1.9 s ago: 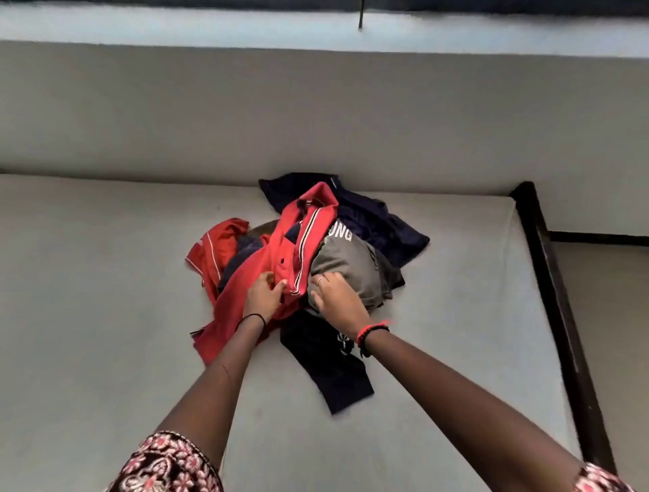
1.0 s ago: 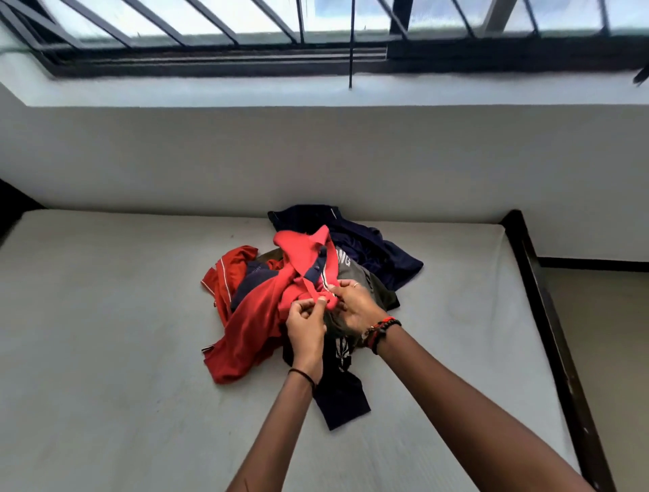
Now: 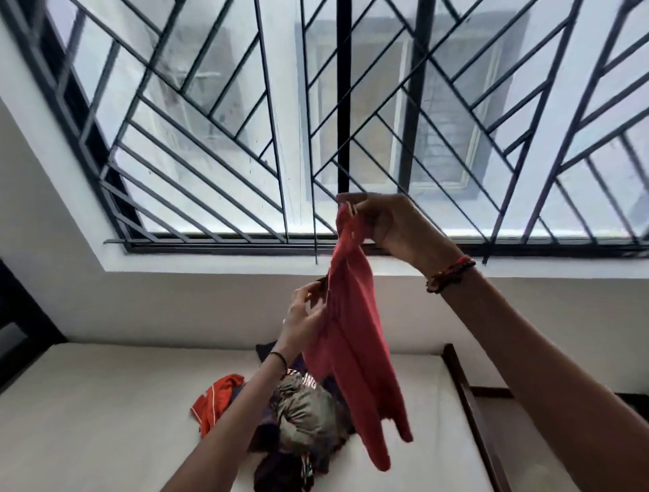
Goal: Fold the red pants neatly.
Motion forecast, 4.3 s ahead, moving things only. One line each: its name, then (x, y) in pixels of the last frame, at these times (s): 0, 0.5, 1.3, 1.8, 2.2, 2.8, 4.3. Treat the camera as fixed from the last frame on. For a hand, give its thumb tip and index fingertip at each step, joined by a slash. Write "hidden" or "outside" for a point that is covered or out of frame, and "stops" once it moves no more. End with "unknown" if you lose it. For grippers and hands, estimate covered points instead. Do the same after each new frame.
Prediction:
red polo shirt: (357, 335) (426, 323) (404, 347) (435, 358) (425, 344) (418, 327) (425, 330)
left hand: (333, 303)/(323, 287) (386, 255)/(383, 255) (415, 184)/(418, 193) (414, 194)/(430, 173) (445, 169)/(435, 139) (444, 151)/(435, 123) (455, 156)/(449, 115)
right hand: (356, 213)/(337, 202) (470, 170)/(446, 119) (508, 187)/(516, 186) (508, 197)/(497, 195) (473, 172)/(459, 173) (463, 147)/(455, 136) (469, 149)/(465, 152)

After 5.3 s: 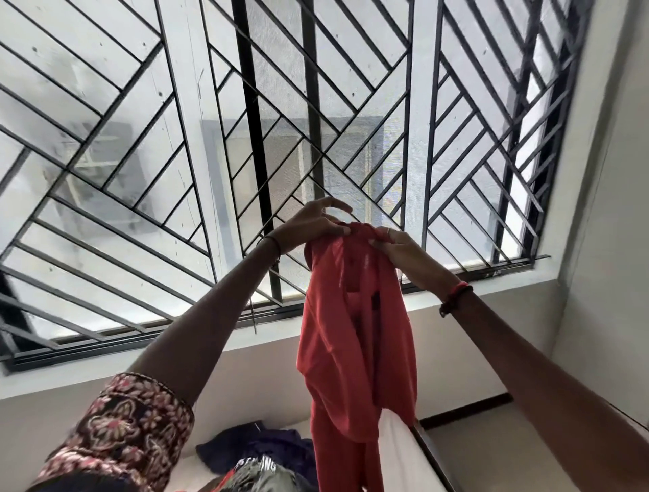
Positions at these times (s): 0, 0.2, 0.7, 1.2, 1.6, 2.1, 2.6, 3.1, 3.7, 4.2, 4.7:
red polo shirt: (357, 355) (354, 357) (371, 374) (373, 383) (365, 379) (366, 387) (348, 394) (345, 395) (349, 392) (353, 390) (357, 381)
left hand: (348, 231)/(351, 213) (345, 234)/(349, 213) (340, 241)/(325, 229) (357, 290)/(362, 287) (356, 285)/(357, 285) (355, 290)/(358, 294) (346, 291)/(352, 288) (349, 289)/(349, 287) (358, 284)/(345, 280) (352, 280)/(356, 277) (353, 271)/(359, 270)
right hand: (368, 244)/(361, 240) (357, 248)/(353, 250) (369, 264)/(371, 263) (369, 270)/(367, 266) (368, 269)/(368, 266) (360, 274)/(369, 260) (345, 285)/(353, 285) (355, 290)/(353, 289) (361, 288)/(360, 282) (357, 291)/(359, 282) (364, 282)/(364, 273)

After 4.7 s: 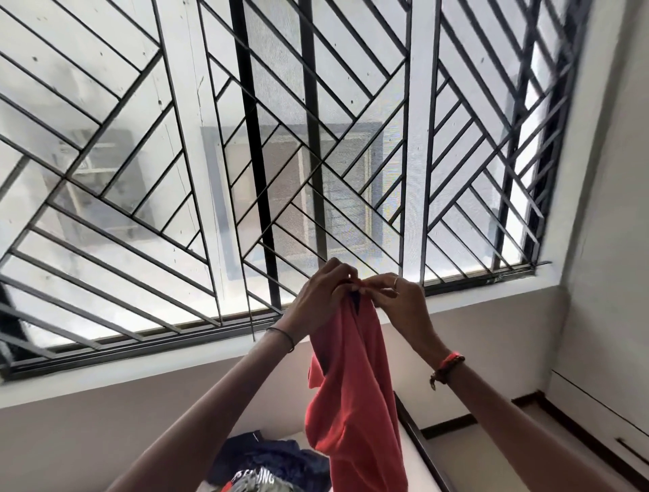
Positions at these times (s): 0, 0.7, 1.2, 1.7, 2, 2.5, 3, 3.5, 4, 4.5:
red polo shirt: (355, 396) (354, 396) (351, 392) (355, 398) (358, 396) (362, 388) (365, 379) (349, 378) (347, 392) (366, 398)
left hand: (350, 282)/(357, 280) (355, 280)/(355, 280) (355, 273)/(352, 271) (360, 286)/(350, 278) (363, 277)/(357, 274) (362, 276)/(359, 270) (362, 270)/(368, 259) (346, 272)/(355, 264) (308, 275)/(317, 287) (332, 328)/(335, 314)
right hand: (362, 293)/(362, 284) (359, 286)/(364, 285) (357, 279)/(362, 277) (360, 283)/(361, 278) (370, 282)/(368, 275) (370, 276)/(369, 273) (369, 266)/(372, 262) (358, 287)/(360, 259) (352, 306)/(362, 300) (357, 308)/(367, 305)

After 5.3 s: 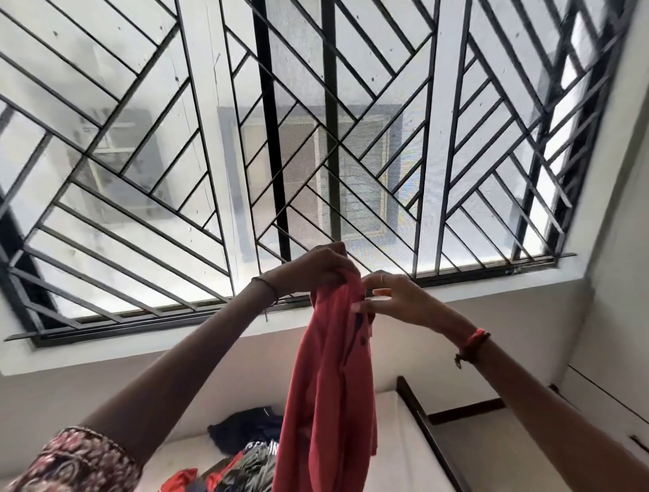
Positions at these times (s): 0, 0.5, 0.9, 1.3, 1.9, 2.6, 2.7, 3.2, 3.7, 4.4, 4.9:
red polo shirt: (331, 385) (365, 383) (370, 380) (332, 381) (369, 396) (328, 350) (322, 345) (330, 348) (342, 359) (371, 348) (361, 353)
left hand: (344, 277)/(361, 277) (324, 285)/(338, 306) (332, 269)/(334, 274) (356, 271)/(358, 274) (324, 316)/(332, 320) (341, 221)/(347, 225) (328, 209)/(334, 213) (266, 223)/(274, 227) (294, 278)/(286, 280) (299, 276)/(310, 266) (312, 275)/(312, 274)
right hand: (354, 310)/(354, 298) (364, 281)/(368, 275) (386, 319)/(369, 297) (361, 297)/(356, 300) (342, 293)/(339, 288) (379, 320)/(357, 335) (362, 349)/(352, 351) (390, 283)/(387, 257) (404, 254)/(400, 238) (401, 232)/(402, 218) (398, 242)/(400, 231)

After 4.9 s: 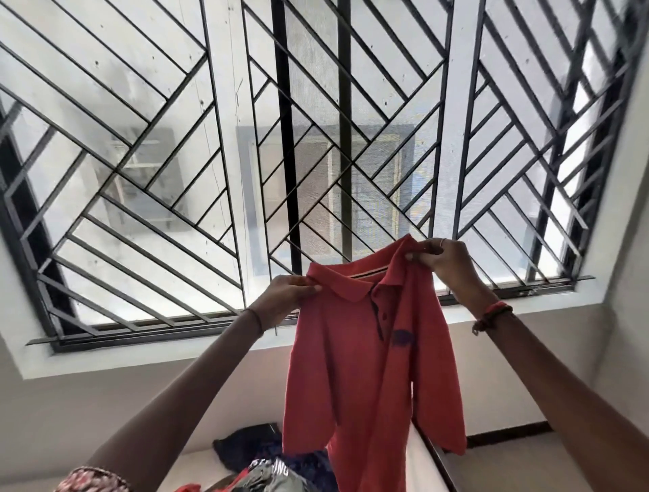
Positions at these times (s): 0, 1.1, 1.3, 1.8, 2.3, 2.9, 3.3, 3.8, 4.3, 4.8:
red polo shirt: (370, 370) (362, 387) (364, 385) (383, 390) (409, 385) (383, 363) (360, 335) (350, 331) (349, 333) (347, 321)
left hand: (323, 290)/(324, 290) (357, 298)/(358, 288) (354, 297)/(362, 285) (382, 292)/(381, 285) (387, 272)/(393, 260) (387, 244)/(385, 240) (344, 206)/(344, 202) (348, 194)/(340, 196) (351, 189)/(336, 194) (340, 180)/(334, 179)
right hand: (408, 260)/(410, 250) (361, 278)/(369, 278) (361, 272)/(364, 276) (386, 275)/(385, 275) (395, 264)/(390, 261) (402, 304)/(397, 290) (418, 341)/(405, 313) (397, 365)/(389, 367) (373, 365)/(378, 359) (377, 349)/(373, 354)

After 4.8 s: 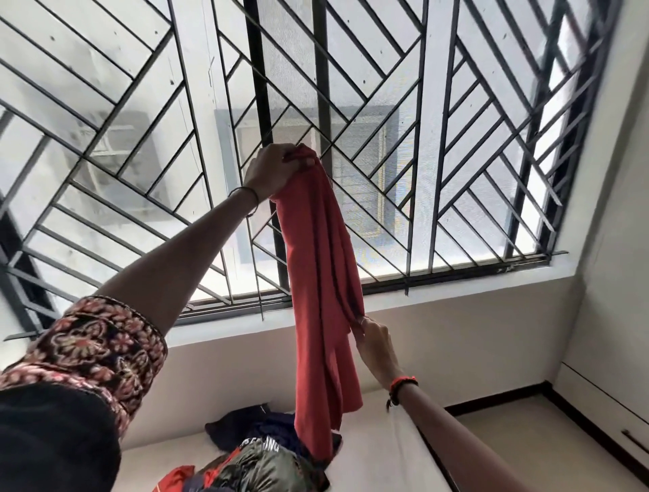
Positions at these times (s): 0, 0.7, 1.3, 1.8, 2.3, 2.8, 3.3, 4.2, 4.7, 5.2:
red polo shirt: (324, 299) (333, 340) (368, 376) (374, 323) (381, 454) outside outside outside outside outside
left hand: (313, 159)/(307, 158) (280, 246)/(285, 241) (348, 273)/(348, 279) (341, 261)/(339, 261) outside outside outside outside outside outside
right hand: (356, 326)/(353, 331) (446, 291)/(430, 284) (476, 341)/(455, 340) (444, 309)/(437, 297) (473, 467)/(465, 453) outside outside outside outside outside

